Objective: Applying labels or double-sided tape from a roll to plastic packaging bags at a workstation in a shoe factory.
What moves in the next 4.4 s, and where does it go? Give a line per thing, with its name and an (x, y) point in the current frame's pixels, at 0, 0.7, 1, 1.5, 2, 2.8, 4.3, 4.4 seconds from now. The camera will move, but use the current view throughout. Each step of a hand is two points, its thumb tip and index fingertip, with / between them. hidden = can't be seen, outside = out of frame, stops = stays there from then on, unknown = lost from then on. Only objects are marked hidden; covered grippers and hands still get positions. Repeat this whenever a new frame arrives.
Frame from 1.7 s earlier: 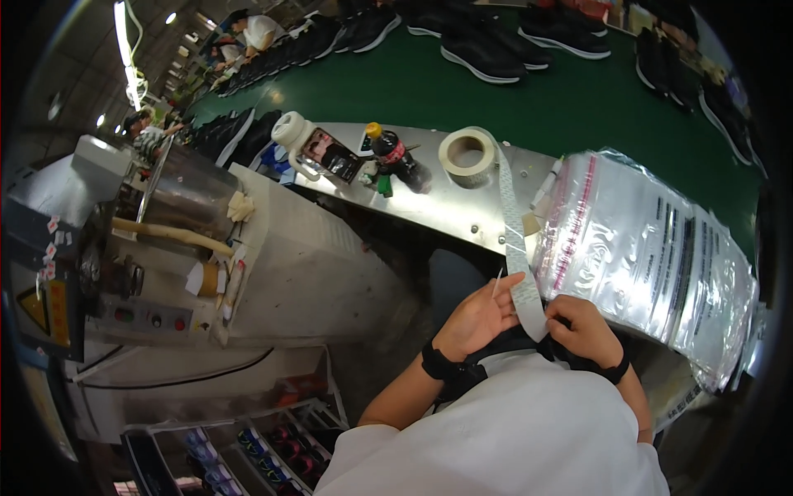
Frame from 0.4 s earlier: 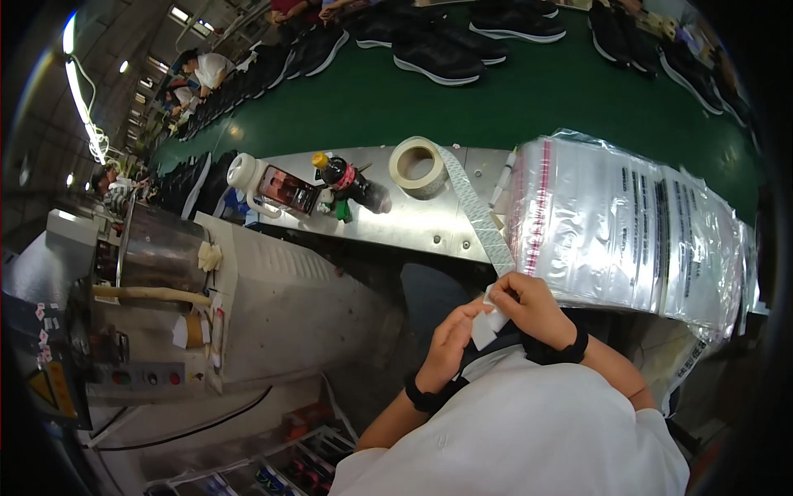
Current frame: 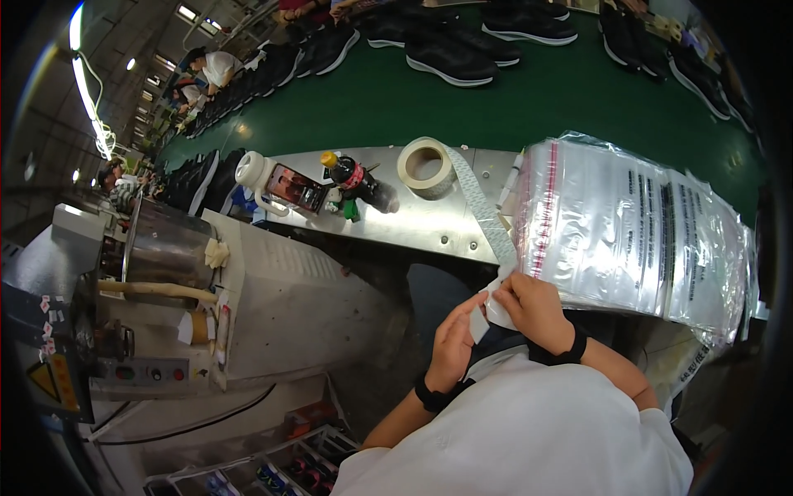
clear printed plastic bag: (598, 223) (598, 223) (598, 223) (598, 223) (598, 223) (709, 271) hidden hidden
clear printed plastic bag: hidden hidden hidden hidden hidden (611, 232) (670, 229) (694, 236)
small white label: (478, 325) (548, 224) (540, 225) (543, 221) (583, 239) hidden hidden hidden
left hand: (464, 314)/(486, 301) (530, 226)/(547, 215) (527, 223)/(542, 213) (530, 220)/(548, 210) (571, 225)/(584, 227) (527, 231)/(556, 227) (548, 253)/(551, 242) (542, 253)/(544, 243)
right hand: (500, 293)/(510, 294) (573, 244)/(589, 238) (568, 243)/(581, 237) (586, 241)/(590, 240) (615, 253)/(617, 250) (731, 311)/(731, 311) (707, 239)/(699, 238) (720, 251)/(714, 248)

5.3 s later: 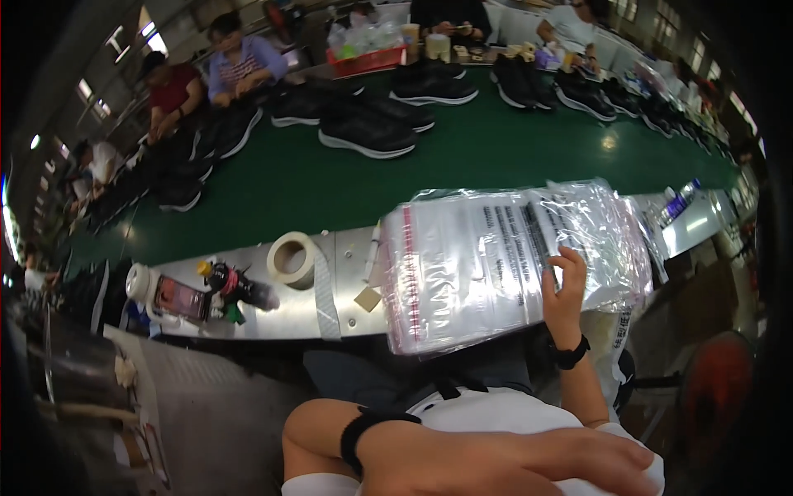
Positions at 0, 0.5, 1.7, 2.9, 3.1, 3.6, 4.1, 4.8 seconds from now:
small white label: hidden hidden hidden (365, 365) (354, 367) (323, 372) (393, 286) (389, 295)
small white label: hidden hidden hidden hidden hidden (336, 336) (419, 274) (421, 280)
left hand: outside (315, 342)/(313, 345) (356, 350)/(350, 344) (370, 372)/(364, 349) (366, 379)/(374, 344) (300, 376)/(325, 336) (376, 286)/(411, 268) (374, 291)/(413, 276)
right hand: (552, 275)/(558, 262) (501, 288)/(499, 281) (407, 362)/(409, 358) (393, 341)/(395, 341) (378, 339)/(381, 339) (414, 352)/(417, 347) (449, 291)/(458, 282) (461, 287)/(464, 285)

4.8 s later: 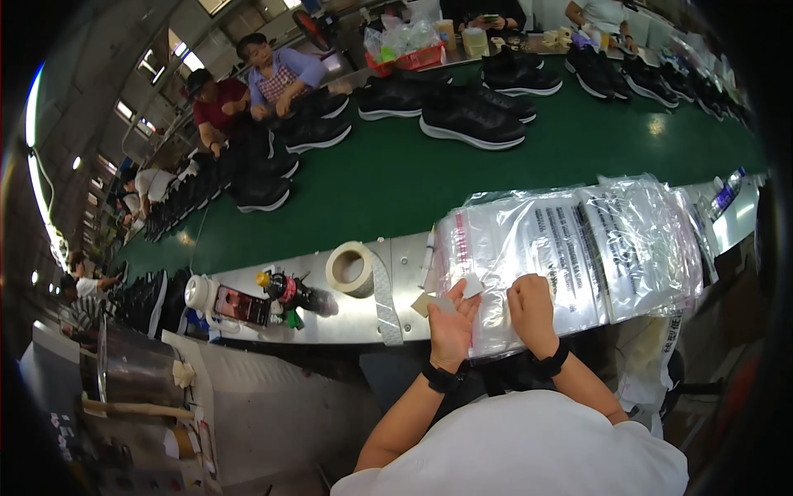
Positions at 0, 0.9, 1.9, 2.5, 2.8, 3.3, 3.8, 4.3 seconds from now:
clear printed plastic bag: (527, 267) (527, 267) (527, 267) (638, 246) hidden hidden hidden hidden
small white label: (441, 303) (458, 290) (455, 309) (431, 317) (484, 256) (458, 267) (454, 271) (500, 277)
left hand: (426, 300)/(465, 282) (439, 280)/(488, 300) (444, 298)/(476, 286) (437, 313)/(447, 303) (465, 255)/(492, 253) (442, 271)/(473, 271) (439, 271)/(468, 275) (495, 260)/(513, 270)
right hand: (511, 293)/(515, 291) (517, 303)/(519, 296) (503, 298)/(504, 306) (685, 277)/(694, 272) (505, 285)/(513, 279) (499, 289)/(505, 281) (501, 291)/(509, 284) (542, 283)/(540, 283)

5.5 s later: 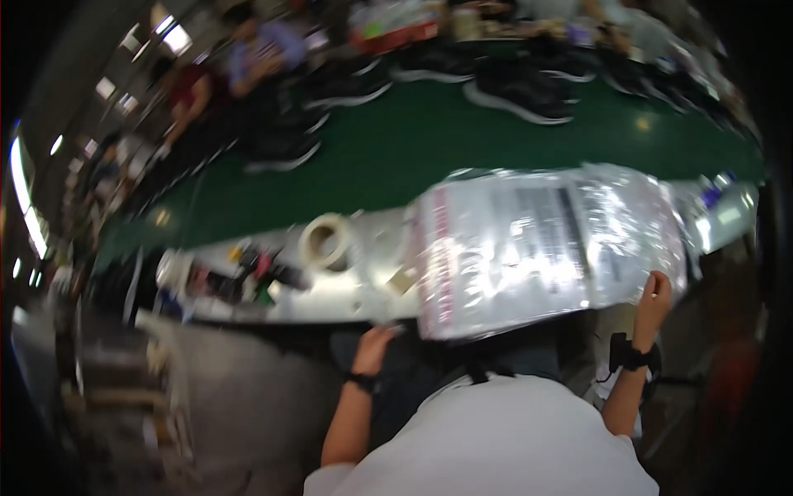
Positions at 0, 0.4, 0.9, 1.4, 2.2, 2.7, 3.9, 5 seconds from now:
clear printed plastic bag: (502, 252) (502, 252) (502, 252) (502, 252) (502, 252) (502, 252) (573, 228) hidden
left hand: (390, 334)/(393, 335) (384, 323)/(393, 315) (402, 325)/(397, 318) (378, 315)/(381, 310) (456, 321)/(452, 317) (439, 302)/(444, 305) (422, 313)/(427, 308) (408, 333)/(401, 325)
right hand: (652, 279)/(651, 275) (424, 348)/(415, 340) (408, 326)/(408, 323) (450, 331)/(458, 325) (479, 279)/(485, 272) (494, 279)/(495, 277) (594, 220)/(585, 222) (423, 323)/(425, 327)

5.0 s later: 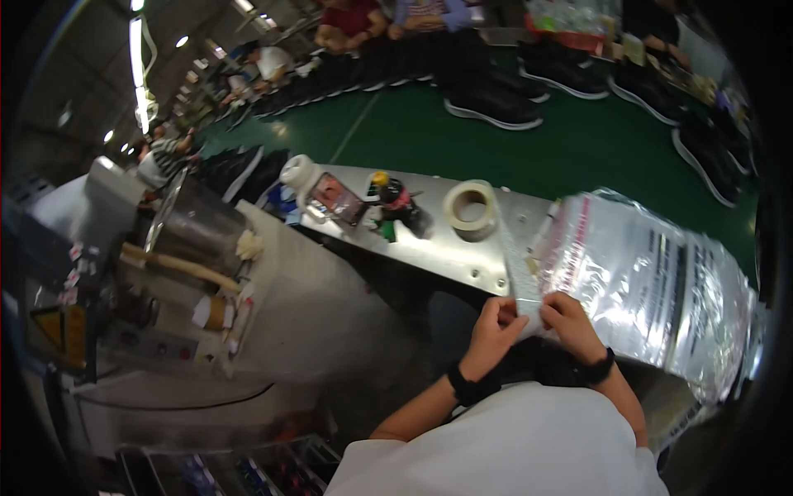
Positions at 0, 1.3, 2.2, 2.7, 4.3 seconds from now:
left hand: (521, 315)/(517, 305) (566, 332)/(563, 302) (611, 270)/(620, 281) (542, 275)/(549, 269) (512, 304)/(513, 312)
right hand: (538, 311)/(536, 316) (597, 296)/(604, 293) (624, 300)/(624, 299) (649, 305)/(649, 297) unknown

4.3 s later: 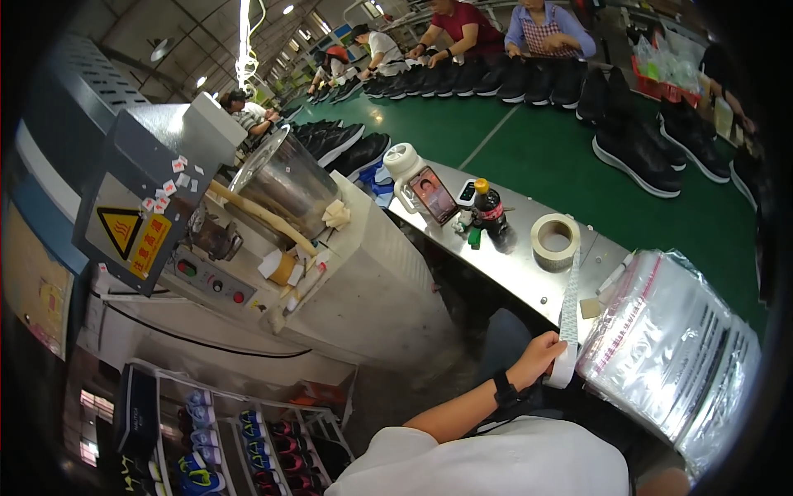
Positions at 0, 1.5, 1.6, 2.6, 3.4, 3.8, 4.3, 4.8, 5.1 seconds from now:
label roll with trailing backing strip: (555, 242) (553, 229) (555, 228) (558, 230) (558, 230) (558, 230) (558, 230) (565, 229) (553, 230)
left hand: (567, 341)/(566, 348) (572, 363)/(572, 355) (571, 361)/(572, 353) (603, 392)/(613, 359) (676, 347)/(673, 355) (648, 349)/(654, 324) (533, 325)/(531, 315) (564, 349)/(569, 352) (566, 339)/(570, 331)

